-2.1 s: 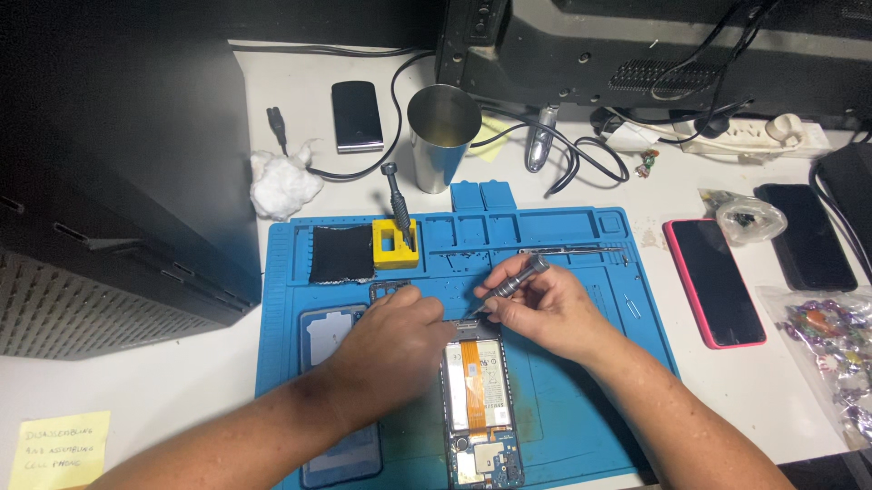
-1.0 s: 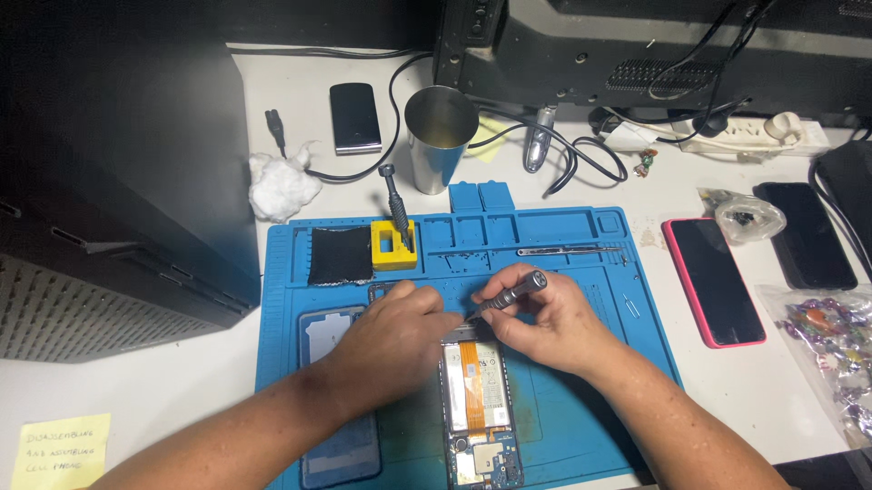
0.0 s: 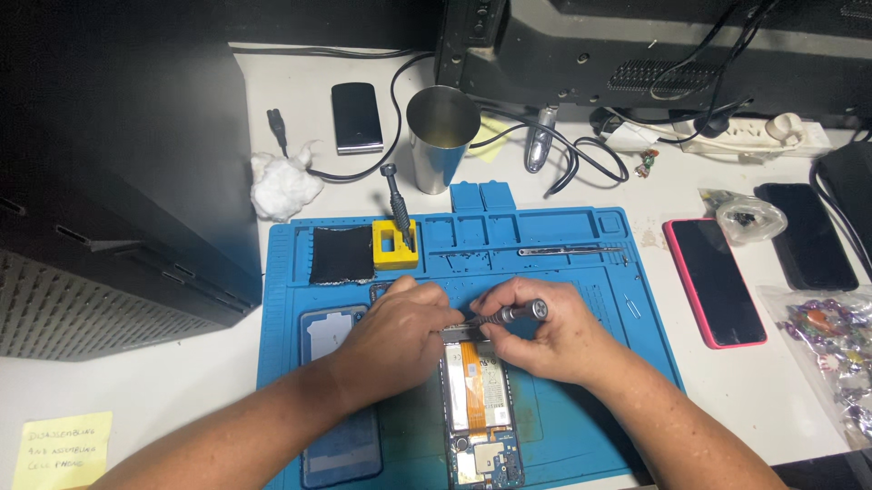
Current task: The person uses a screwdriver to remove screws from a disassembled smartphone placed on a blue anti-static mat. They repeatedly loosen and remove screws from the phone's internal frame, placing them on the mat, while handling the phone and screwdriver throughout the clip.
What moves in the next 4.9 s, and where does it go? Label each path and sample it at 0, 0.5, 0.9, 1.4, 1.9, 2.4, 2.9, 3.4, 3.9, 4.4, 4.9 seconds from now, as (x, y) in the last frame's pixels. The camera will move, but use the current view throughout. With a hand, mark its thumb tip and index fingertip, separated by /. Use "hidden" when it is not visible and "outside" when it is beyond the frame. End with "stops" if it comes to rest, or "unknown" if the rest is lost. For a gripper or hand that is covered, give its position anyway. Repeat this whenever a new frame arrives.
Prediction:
silver precision screwdriver: (505, 314) (504, 317) (501, 319) (493, 307) (486, 297) (487, 298) (483, 298) (480, 294) (508, 279) (537, 270) (534, 291)
black plastic motherboard cover: (380, 293) (380, 293) (380, 293) (380, 293) hidden hidden hidden hidden hidden hidden (396, 317)
left hand: (422, 334)/(450, 342) (429, 326)/(458, 330) (432, 324)/(450, 337) (433, 321)/(455, 331) (487, 315)/(476, 290) (478, 305)/(494, 300) (481, 310)/(488, 299) (485, 310)/(484, 298) (447, 303)/(466, 303) (439, 327)/(453, 337) (382, 332)/(390, 312)
right hand: (486, 328)/(484, 316) (483, 329)/(480, 317) (486, 331)/(476, 316) (479, 323)/(466, 301) (466, 321)/(478, 304) (470, 327)/(463, 262) (456, 329)/(459, 275) (457, 322)/(477, 307) (473, 304)/(485, 286) (514, 297)/(521, 274) (529, 311)/(521, 283)

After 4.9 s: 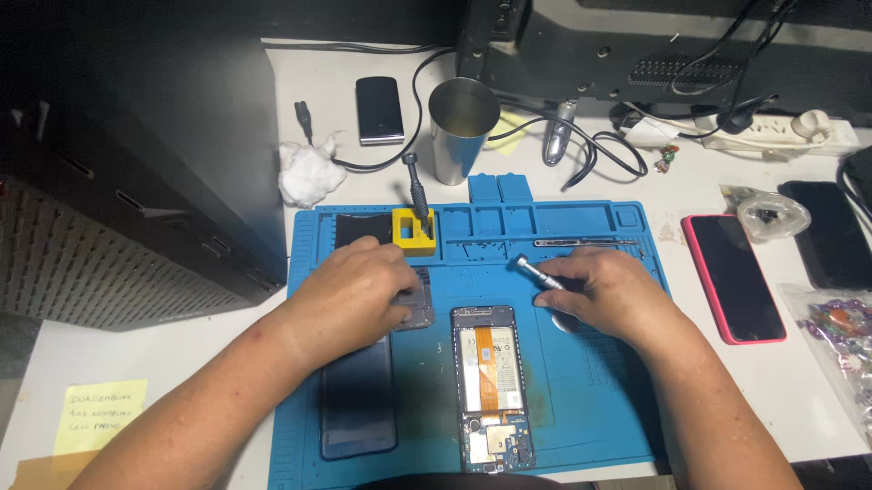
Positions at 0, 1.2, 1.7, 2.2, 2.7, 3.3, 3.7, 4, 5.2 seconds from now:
silver precision screwdriver: (548, 279) (546, 288) (562, 306) stops
opened smartphone with exposed battery: (490, 387) (490, 387) (490, 387) (490, 387) (490, 389) (493, 393) (478, 376) (476, 375) (489, 371)
black plastic motherboard cover: (413, 299) (422, 304) (482, 377) (493, 444) (495, 448) (497, 449) (507, 425) (516, 415) (489, 317)
left hand: (399, 313)/(407, 295) (409, 305)/(409, 311) (461, 404)/(455, 353) (470, 484)/(484, 421) outside/(483, 432) (445, 405)/(514, 378) (446, 405)/(483, 357) (447, 420)/(487, 348) (455, 376)/(458, 316)
right hand: (543, 298)/(535, 271) (527, 295)/(523, 268) (512, 382)/(501, 351) (516, 440)/(506, 426) (517, 445)/(501, 423) outside/(521, 409) (495, 471)/(519, 376) (501, 460)/(524, 368) (491, 317)/(471, 287)

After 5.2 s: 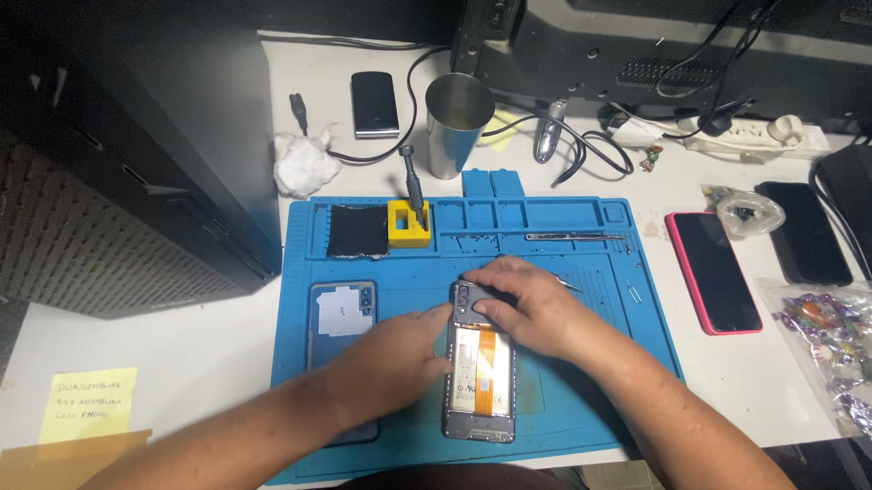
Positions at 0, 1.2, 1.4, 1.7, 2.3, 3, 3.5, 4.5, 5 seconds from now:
silver precision screwdriver: (561, 282) (549, 239) (569, 233) (538, 231) (526, 234) (563, 249) (554, 256) (550, 259) (539, 266)
left hand: (448, 361)/(451, 304) (481, 331)/(491, 312) (476, 334)/(488, 312) (475, 334)/(483, 308) (475, 340)/(484, 301) (469, 364)/(487, 307) (472, 351)/(483, 310) (469, 360)/(484, 311) (473, 336)/(479, 311)
right hand: (484, 304)/(465, 276) (545, 261)/(549, 250) (543, 260)/(543, 238) (510, 256)/(512, 238) (503, 257)/(504, 240) (536, 277)/(536, 256) (528, 283)/(524, 266) (528, 285)/(523, 269) (517, 294)/(512, 274)

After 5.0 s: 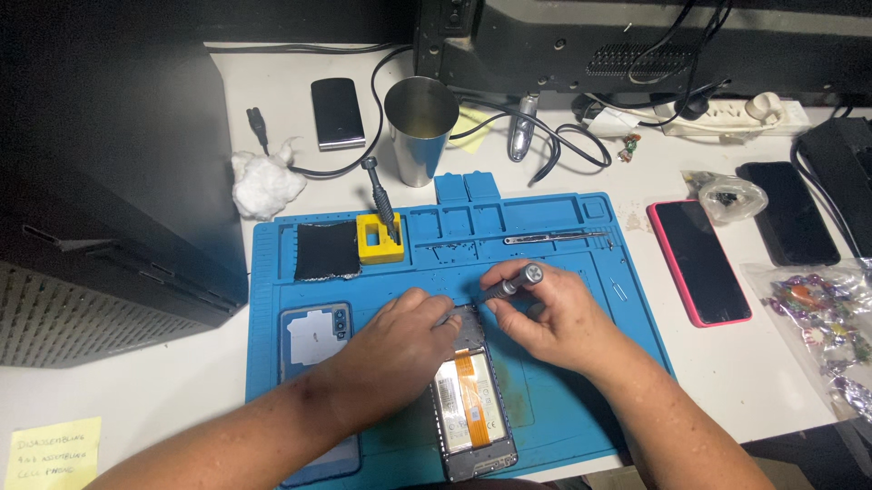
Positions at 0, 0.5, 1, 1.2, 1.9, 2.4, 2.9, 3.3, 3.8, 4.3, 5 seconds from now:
silver precision screwdriver: (503, 287) (499, 280) (498, 278) (497, 283) (494, 276) (495, 278) (496, 277) (491, 279) (507, 271) (481, 236) (485, 258)
left hand: (453, 351)/(457, 323) (455, 362)/(458, 331) (471, 315)/(460, 319) (500, 305)/(485, 285) (496, 292)/(495, 277) (503, 294)/(500, 283) (501, 295)/(503, 284) (492, 295)/(503, 285) (453, 376)/(453, 346) (454, 384)/(435, 352) (448, 394)/(434, 347)
right hand: (492, 306)/(487, 285) (478, 306)/(480, 289) (470, 302)/(487, 289) (472, 302)/(493, 296) (475, 307)/(482, 243) (473, 308)/(483, 239) (474, 307)/(481, 245) (479, 310)/(480, 252) (493, 298)/(498, 287) (464, 257)/(461, 237) (466, 272)/(472, 256)

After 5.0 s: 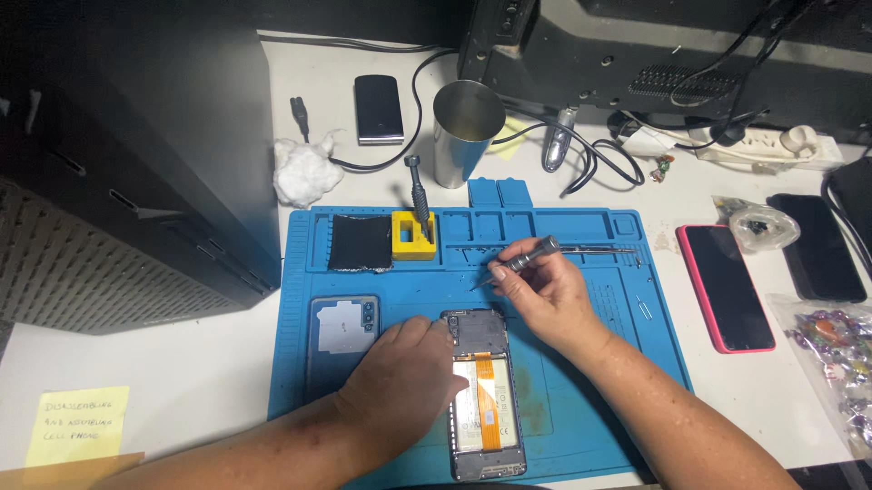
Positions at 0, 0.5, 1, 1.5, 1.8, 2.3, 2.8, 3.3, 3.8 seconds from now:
silver precision screwdriver: (516, 263) (516, 262) (505, 273) (492, 278) (490, 279) (487, 287) (466, 299) (460, 289) (459, 291)
left hand: (468, 394)/(457, 346) (465, 389)/(453, 346) (460, 388)/(449, 339) (462, 386)/(449, 340) (459, 388)/(447, 340) (461, 388)/(450, 341) (457, 387)/(447, 344) (467, 306)/(461, 293) (450, 302)/(468, 298)
right hand: (496, 275)/(503, 260) (496, 275)/(501, 259) (486, 290)/(488, 268) (474, 296)/(474, 276) (472, 298)/(473, 276) (467, 305)/(468, 284) (447, 322)/(444, 297) (440, 313)/(452, 307) (442, 316)/(438, 257)

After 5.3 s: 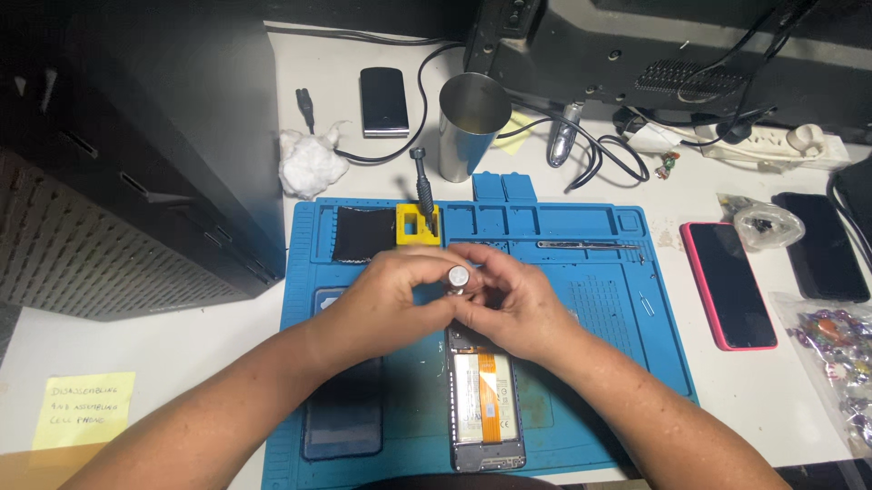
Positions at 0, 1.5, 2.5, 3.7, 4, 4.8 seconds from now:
silver precision screwdriver: (458, 282) (487, 266) (528, 243) (513, 246) (518, 246) (512, 271)
left hand: (469, 297)/(478, 291) (433, 310)/(444, 308) (436, 313)/(445, 323) (444, 328)/(437, 336) (447, 334)/(439, 336) (448, 341)/(458, 330)
right hand: (446, 309)/(451, 255) (461, 295)/(461, 265) (509, 256)/(509, 237) (492, 262)/(491, 242) (495, 262)/(495, 244) (491, 290)/(487, 275)

